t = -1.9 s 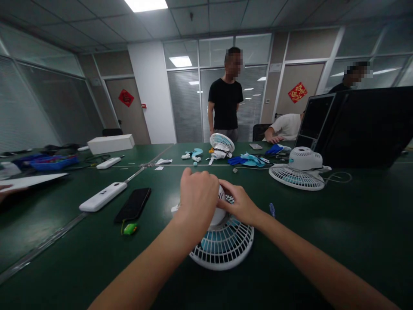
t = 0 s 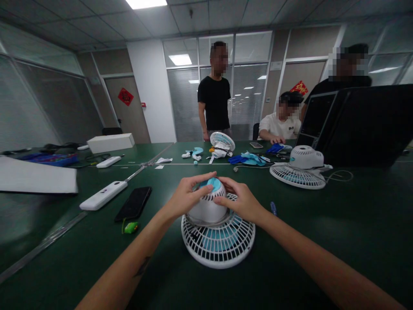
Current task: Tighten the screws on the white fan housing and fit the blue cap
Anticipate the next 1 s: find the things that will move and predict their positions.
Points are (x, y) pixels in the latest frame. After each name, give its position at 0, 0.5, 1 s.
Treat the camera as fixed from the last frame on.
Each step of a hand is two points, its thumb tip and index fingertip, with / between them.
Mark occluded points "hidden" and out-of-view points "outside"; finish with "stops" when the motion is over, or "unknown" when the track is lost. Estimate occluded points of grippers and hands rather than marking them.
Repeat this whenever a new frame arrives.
left hand: (213, 186)/(219, 174) (204, 179)/(218, 170) (190, 194)/(199, 194)
right hand: (212, 200)/(211, 179) (212, 198)/(210, 179) (204, 218)/(212, 176)

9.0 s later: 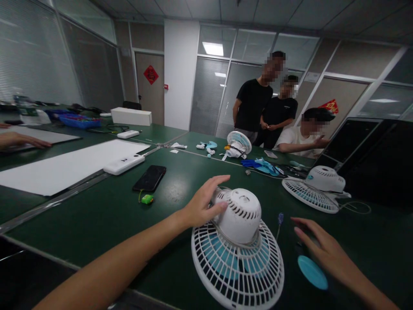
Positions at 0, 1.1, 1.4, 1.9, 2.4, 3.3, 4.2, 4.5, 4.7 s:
white desk fan: (237, 246) (242, 244) (241, 244) (240, 245) (240, 245) (241, 236) (243, 237) (243, 237) (243, 230)
blue-handled screwdriver: (279, 225) (303, 229) (299, 233) (295, 224) (291, 191) (234, 183) (240, 188) (251, 184) (270, 164)
left hand: (228, 206)/(231, 179) (244, 235)/(243, 194) (244, 236)/(243, 193) (246, 236)/(242, 193) (245, 238)/(241, 189) (242, 222)/(230, 179) (244, 223)/(232, 179) (245, 224)/(233, 179) (244, 218)/(233, 180)
right hand: (294, 226)/(289, 224) (293, 234)/(303, 239) (290, 240)/(299, 243) (286, 231)/(287, 231) (275, 198)/(278, 198) (229, 185)/(230, 186) (240, 191)/(235, 193) (241, 187)/(240, 194) (267, 153)/(249, 156)

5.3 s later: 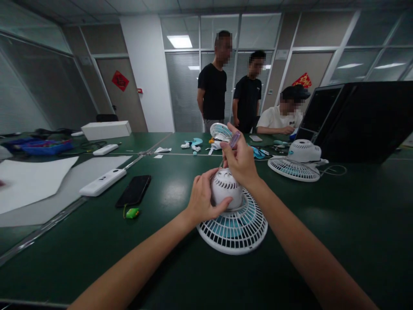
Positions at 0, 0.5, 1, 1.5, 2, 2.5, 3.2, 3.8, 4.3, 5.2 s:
blue-handled screwdriver: (232, 146) (230, 149) (231, 148) (226, 152) (230, 152) (232, 153) (221, 152) stops
right hand: (220, 141)/(226, 124) (221, 141)/(227, 123) (221, 140)/(225, 124) (215, 148)/(212, 129) (222, 139)/(224, 135) (226, 140)/(227, 138) (221, 144)/(215, 124) (216, 146)/(215, 126) stops

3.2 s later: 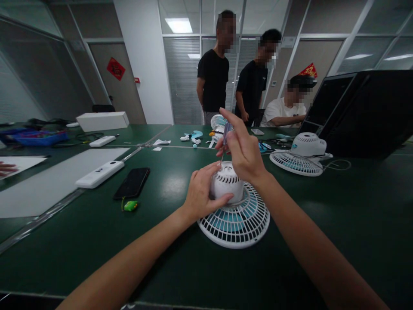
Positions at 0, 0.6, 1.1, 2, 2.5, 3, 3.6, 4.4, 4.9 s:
blue-handled screwdriver: (225, 141) (223, 141) (223, 142) (224, 141) (222, 141) (226, 142) (232, 138) (288, 199) (291, 209)
right hand: (225, 133)/(218, 110) (219, 136)/(218, 113) (219, 136)/(216, 115) (222, 134)/(217, 117) (224, 135)/(215, 115) (218, 138)/(216, 115) (225, 134)/(228, 115) (283, 198)/(280, 194) (294, 230)/(304, 238)

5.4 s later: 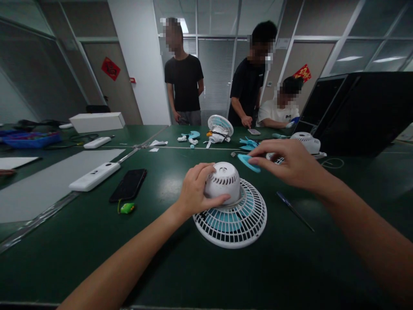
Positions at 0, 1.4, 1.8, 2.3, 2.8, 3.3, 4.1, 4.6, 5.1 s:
round blue cap: (248, 163) (226, 171) (227, 170) (222, 171) (223, 169) (230, 165) (233, 169) stops
left hand: (228, 196)/(218, 171) (232, 200)/(217, 168) (232, 199)/(220, 168) (232, 199)/(220, 165) (229, 194)/(219, 162) (239, 168)/(234, 157) (239, 161)/(241, 165) (243, 163)/(238, 156) (231, 160)/(241, 147)
right hand: (249, 162)/(247, 162) (223, 172)/(220, 171) (212, 170)/(232, 167) (221, 167)/(235, 170) (219, 175)/(218, 166) (239, 159)/(236, 147) (228, 190)/(242, 153) (230, 189)/(243, 154) (226, 193)/(230, 156)

